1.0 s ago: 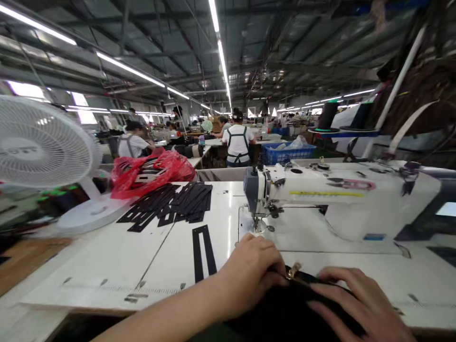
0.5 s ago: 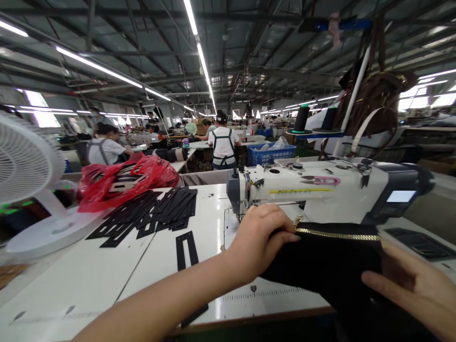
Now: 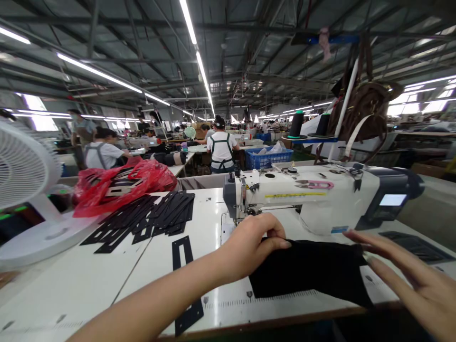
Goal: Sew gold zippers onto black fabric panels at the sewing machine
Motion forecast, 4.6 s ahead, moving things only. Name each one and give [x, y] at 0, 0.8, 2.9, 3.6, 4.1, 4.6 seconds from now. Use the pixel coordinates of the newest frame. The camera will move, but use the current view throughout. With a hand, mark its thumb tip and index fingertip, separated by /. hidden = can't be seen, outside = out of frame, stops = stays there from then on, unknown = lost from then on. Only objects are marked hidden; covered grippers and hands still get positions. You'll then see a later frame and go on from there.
black fabric panel with gold zipper: [310, 269] [279, 273] [287, 279] [284, 280] [279, 275] [277, 277]
left hand: [286, 242]/[283, 244] [243, 259]/[250, 257] [258, 241]/[255, 236] [257, 294]/[253, 276] [265, 314]/[255, 292] [257, 332]/[258, 306]
right hand: [358, 264]/[343, 229] [267, 320]/[262, 282] [276, 331]/[266, 312] [268, 279]/[263, 257] [272, 269]/[265, 250] [260, 259]/[252, 243]

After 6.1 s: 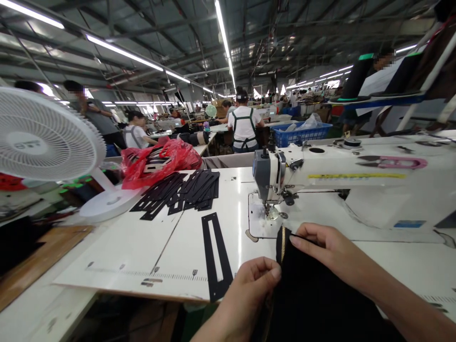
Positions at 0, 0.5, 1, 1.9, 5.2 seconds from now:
black fabric panel with gold zipper: [315, 296] [312, 306] [311, 308] [318, 285] hidden
left hand: [285, 269]/[281, 277] [280, 275]/[277, 282] [280, 276]/[276, 282] [285, 331]/[284, 271] unknown
right hand: [287, 241]/[297, 251] [287, 247]/[293, 252] [287, 247]/[292, 251] [293, 226]/[291, 229] unknown

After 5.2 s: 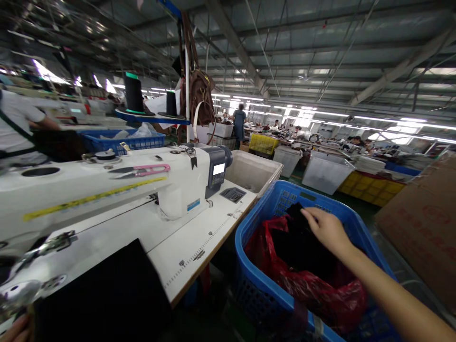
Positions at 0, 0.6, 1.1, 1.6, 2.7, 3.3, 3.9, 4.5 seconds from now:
black fabric panel with gold zipper: hidden [97, 299] [137, 319] [149, 295] [155, 295] [154, 291] [148, 290] [143, 291]
black fabric piece: [303, 239] [295, 263] hidden hidden hidden hidden hidden hidden
right hand: [297, 219]/[296, 219] [294, 250]/[296, 249] [210, 247]/[204, 241] [65, 339]/[47, 314] [53, 334]/[27, 324] outside [58, 337]/[9, 329] [56, 339]/outside

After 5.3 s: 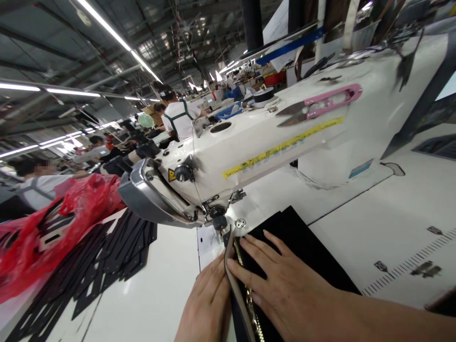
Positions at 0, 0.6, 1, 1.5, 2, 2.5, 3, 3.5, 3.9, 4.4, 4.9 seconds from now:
black fabric panel with gold zipper: [289, 271] [287, 272] [291, 272] [282, 263] [266, 242] [260, 228] [261, 230] [261, 231] [255, 236] [259, 239] [260, 234]
black slotted zipper frame strip: [242, 294] [241, 296] [250, 297] [246, 287] [234, 270] [232, 256] [233, 255] [231, 259] [228, 265] [230, 267] [230, 262]
left hand: [230, 290]/[239, 262] [227, 291]/[238, 265] [229, 287]/[242, 262] [237, 281]/[243, 255] [225, 256]/[232, 239] [222, 252]/[229, 238] [221, 253]/[229, 239] [223, 255]/[229, 238] [224, 253]/[229, 237] [223, 252]/[229, 243] [220, 253]/[229, 249]
right hand: [251, 296]/[228, 263] [251, 295]/[228, 262] [258, 288]/[233, 257] [265, 283]/[227, 264] [251, 258]/[216, 242] [246, 252]/[218, 238] [247, 257]/[226, 243] [246, 256]/[219, 241] [245, 252]/[211, 236] [247, 251]/[217, 237] [246, 252]/[219, 242]

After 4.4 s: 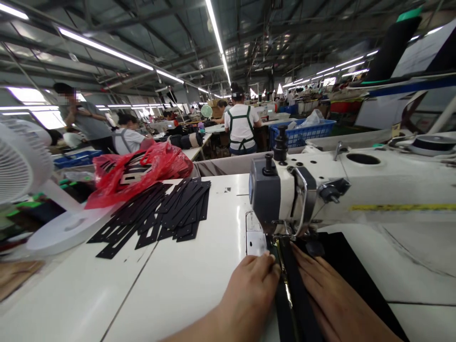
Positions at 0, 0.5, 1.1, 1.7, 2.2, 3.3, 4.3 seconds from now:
black fabric panel with gold zipper: [333, 285] [335, 280] [326, 265] [324, 264] [326, 268] [328, 264] [322, 244]
black slotted zipper frame strip: [289, 294] [288, 289] [284, 269] [284, 265] [288, 272] [285, 258] [284, 246]
left hand: [280, 273]/[286, 267] [281, 274]/[284, 273] [280, 257]/[283, 257] [277, 270]/[283, 258] [280, 270]/[285, 263] [283, 278]/[284, 274] [276, 254]/[275, 254]
right hand: [308, 288]/[281, 256] [307, 288]/[279, 261] [300, 266]/[278, 245] [294, 248]/[286, 257] [290, 240]/[293, 252] [314, 290]/[284, 265] [300, 250]/[283, 246]

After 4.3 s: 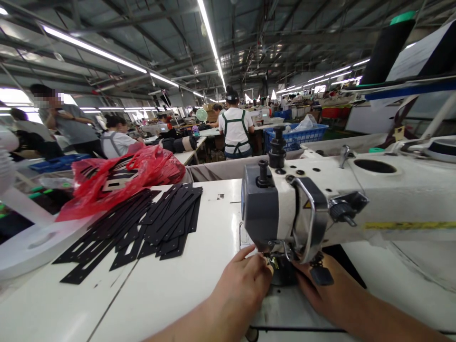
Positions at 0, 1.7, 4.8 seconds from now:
black fabric panel with gold zipper: [324, 261] [322, 256] [343, 308]
black slotted zipper frame strip: [281, 264] [279, 259] [338, 299]
left hand: [273, 274]/[272, 273] [271, 273]/[274, 272] outside
right hand: [300, 269]/[281, 263] [294, 260]/[284, 262] unknown

